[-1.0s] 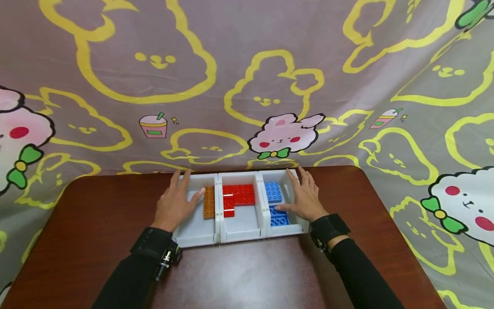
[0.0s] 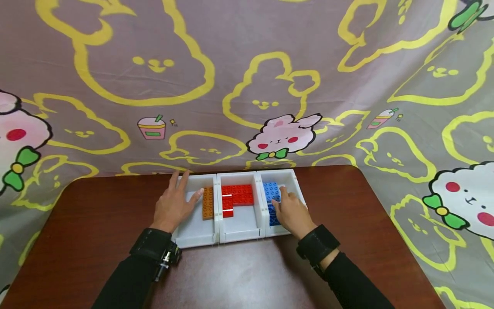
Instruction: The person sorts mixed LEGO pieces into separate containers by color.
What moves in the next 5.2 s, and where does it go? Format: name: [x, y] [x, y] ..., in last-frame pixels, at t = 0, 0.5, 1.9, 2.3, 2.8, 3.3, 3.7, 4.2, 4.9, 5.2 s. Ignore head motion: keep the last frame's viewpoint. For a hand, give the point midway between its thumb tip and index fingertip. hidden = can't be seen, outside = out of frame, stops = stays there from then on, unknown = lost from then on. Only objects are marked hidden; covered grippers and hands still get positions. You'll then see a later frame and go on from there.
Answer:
right hand: [273, 196] [276, 193] [270, 208] [269, 210] [270, 211] [267, 212] [267, 210] [269, 219] stops

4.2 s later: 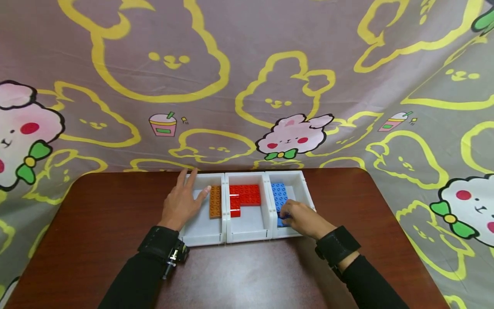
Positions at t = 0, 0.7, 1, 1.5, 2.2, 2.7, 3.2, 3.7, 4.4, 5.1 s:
right hand: [277, 221] [276, 221] [274, 220] [277, 220] [280, 221] [277, 223] [281, 210] [278, 207] [288, 173] [288, 174]

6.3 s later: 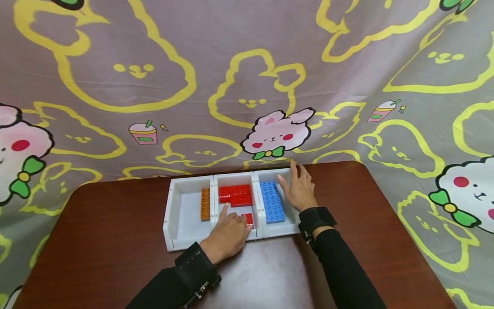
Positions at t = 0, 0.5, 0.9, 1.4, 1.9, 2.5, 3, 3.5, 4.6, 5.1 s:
small red LEGO brick: [248, 221] [249, 220] [249, 220] [249, 220] [249, 220] [249, 220] [250, 221] [248, 201] [243, 192] [243, 192]
small red LEGO brick: [225, 194] [226, 192] [231, 204] [239, 220] [239, 222] [239, 222] [239, 222] [239, 222] [246, 215] [249, 206]
square red LEGO plate: [241, 196] [241, 196] [241, 196] [241, 196] [241, 194] [231, 194] stops
left hand: [244, 225] [228, 201] [224, 218] [233, 227] [242, 200] [229, 202] [243, 216] [242, 211] [241, 224] [243, 213]

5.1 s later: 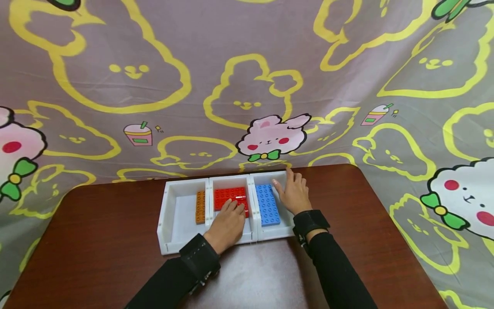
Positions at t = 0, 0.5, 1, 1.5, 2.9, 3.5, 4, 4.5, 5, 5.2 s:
white three-compartment tray: [232, 209] [232, 209] [232, 209] [229, 210] [227, 220] [226, 205] [226, 200] [228, 221] [227, 208] [226, 200]
small red LEGO brick: [245, 209] [224, 205] stops
left hand: [239, 216] [217, 192] [176, 189] [177, 188] [175, 194] [177, 180] [177, 175] [174, 192] [175, 181] [176, 175]
right hand: [277, 175] [276, 175] [272, 175] [267, 175] [268, 186] [266, 173] [265, 170] [268, 186] [266, 175] [265, 170]

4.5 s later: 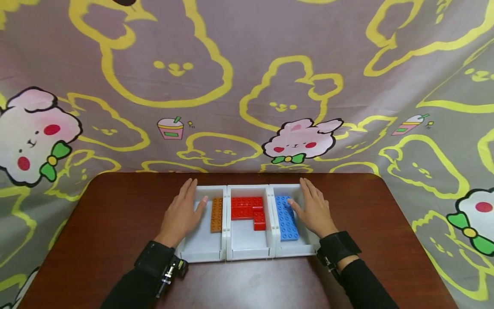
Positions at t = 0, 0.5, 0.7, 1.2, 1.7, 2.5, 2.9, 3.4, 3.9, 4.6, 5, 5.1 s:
white three-compartment tray: [249, 222] [248, 208] [248, 201] [248, 213] [248, 217] [248, 205] [248, 220] [247, 206] [248, 213] [248, 205] [248, 204] [249, 210]
left hand: [197, 188] [198, 177] [200, 171] [199, 182] [198, 185] [199, 175] [198, 187] [199, 175] [199, 181] [200, 174] [200, 174] [199, 178]
right hand: [291, 190] [288, 178] [288, 173] [290, 184] [290, 186] [289, 177] [291, 189] [289, 177] [291, 183] [289, 176] [290, 177] [290, 181]

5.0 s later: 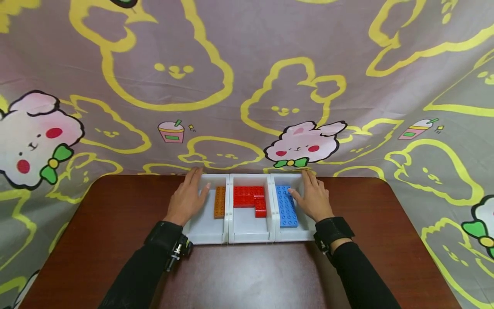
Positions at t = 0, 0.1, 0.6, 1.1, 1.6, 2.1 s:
white three-compartment tray: [249, 209] [250, 215] [251, 221] [250, 204] [251, 227] hidden
left hand: [201, 177] [200, 182] [200, 187] [202, 173] [200, 192] unknown
right hand: [293, 181] [293, 186] [294, 190] [292, 177] [296, 194] unknown

